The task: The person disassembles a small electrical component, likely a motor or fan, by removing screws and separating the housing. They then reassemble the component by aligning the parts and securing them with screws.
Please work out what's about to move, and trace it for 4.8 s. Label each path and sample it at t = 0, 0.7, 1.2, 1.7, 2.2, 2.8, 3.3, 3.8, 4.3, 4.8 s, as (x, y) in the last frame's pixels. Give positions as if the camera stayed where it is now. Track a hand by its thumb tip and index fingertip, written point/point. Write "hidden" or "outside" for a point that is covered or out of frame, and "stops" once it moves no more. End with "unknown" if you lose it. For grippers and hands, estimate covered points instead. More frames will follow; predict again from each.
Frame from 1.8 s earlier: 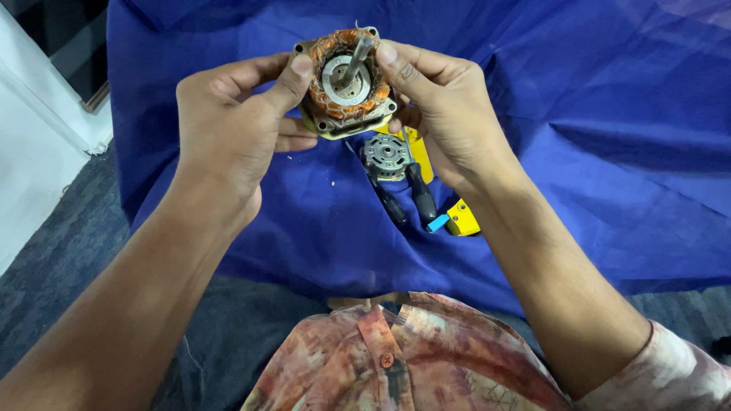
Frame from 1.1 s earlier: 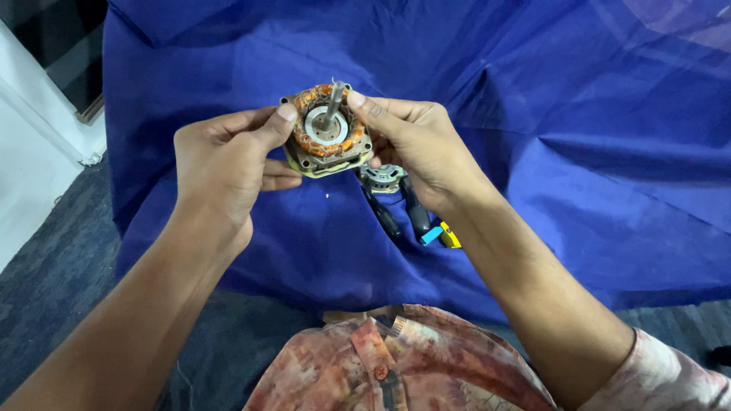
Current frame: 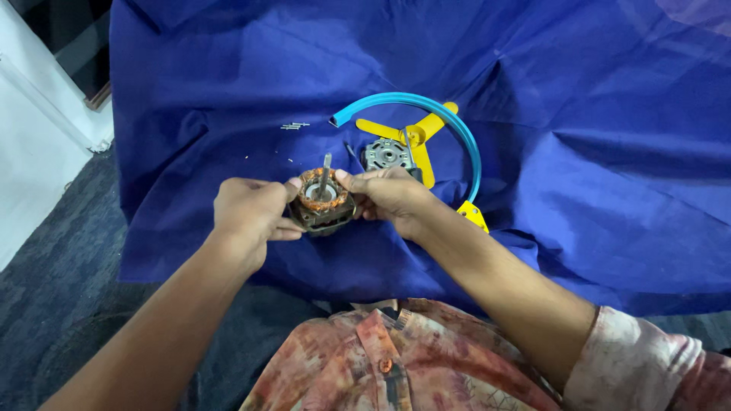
motor body with copper windings and shaft: (322, 200) (319, 190) (318, 189) (318, 183) (319, 179) (318, 179) (317, 179) (316, 178) (314, 179) (315, 186)
silver vented motor end cover: (386, 156) (386, 156) (386, 156) (386, 156) (386, 156) (386, 156) (370, 174) (379, 171) (378, 152) (314, 174)
left hand: (295, 179)/(289, 197) (295, 174)/(286, 187) (293, 168)/(294, 184) (295, 162)/(296, 173) (297, 162)/(288, 176) (295, 163)/(284, 178) (295, 163)/(285, 175) (290, 167)/(284, 179) stops
right hand: (339, 174)/(345, 197) (332, 165)/(341, 185) (330, 165)/(337, 184) (330, 161)/(342, 180) (331, 159)/(342, 182) (399, 147)/(386, 121) (378, 190)/(374, 140) (385, 179)/(383, 129) (379, 156)/(386, 93) (329, 182)/(320, 104)

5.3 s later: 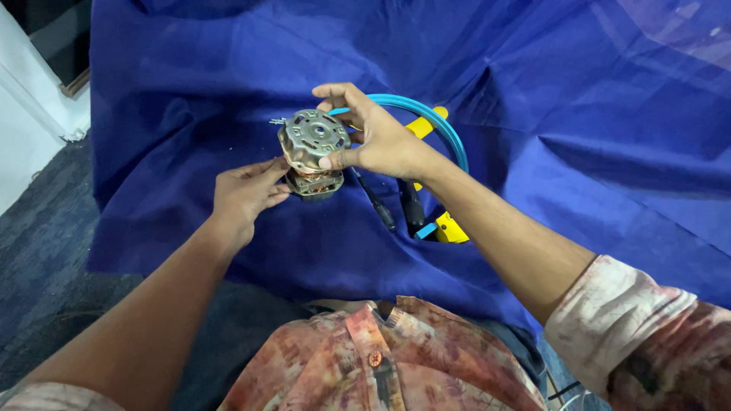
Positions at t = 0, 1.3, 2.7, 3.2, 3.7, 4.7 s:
left hand: (286, 160)/(288, 166) (286, 161)/(288, 165) (309, 191)/(295, 145) (304, 189)/(292, 140) (305, 184)/(296, 143) (313, 193)/(291, 145)
right hand: (326, 169)/(317, 95) (326, 170)/(314, 96) (322, 179)/(319, 110) (324, 188)/(320, 108) (334, 187)/(335, 123) (336, 194)/(327, 130)

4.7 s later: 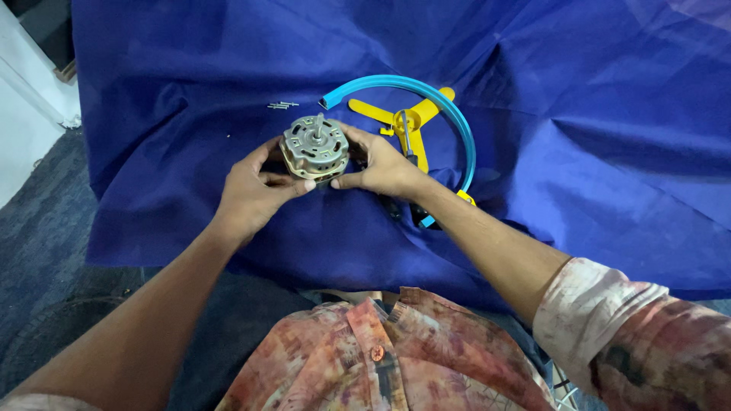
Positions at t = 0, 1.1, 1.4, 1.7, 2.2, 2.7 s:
left hand: (310, 188)/(286, 139) (300, 183)/(286, 139) (301, 183)/(288, 138) (301, 183)/(287, 138) (297, 194)/(286, 142) (240, 119)/(237, 112)
right hand: (333, 188)/(323, 122) (321, 181)/(324, 127) (321, 180)/(322, 127) (322, 180)/(326, 127) (321, 182)/(334, 116) (370, 127)/(368, 102)

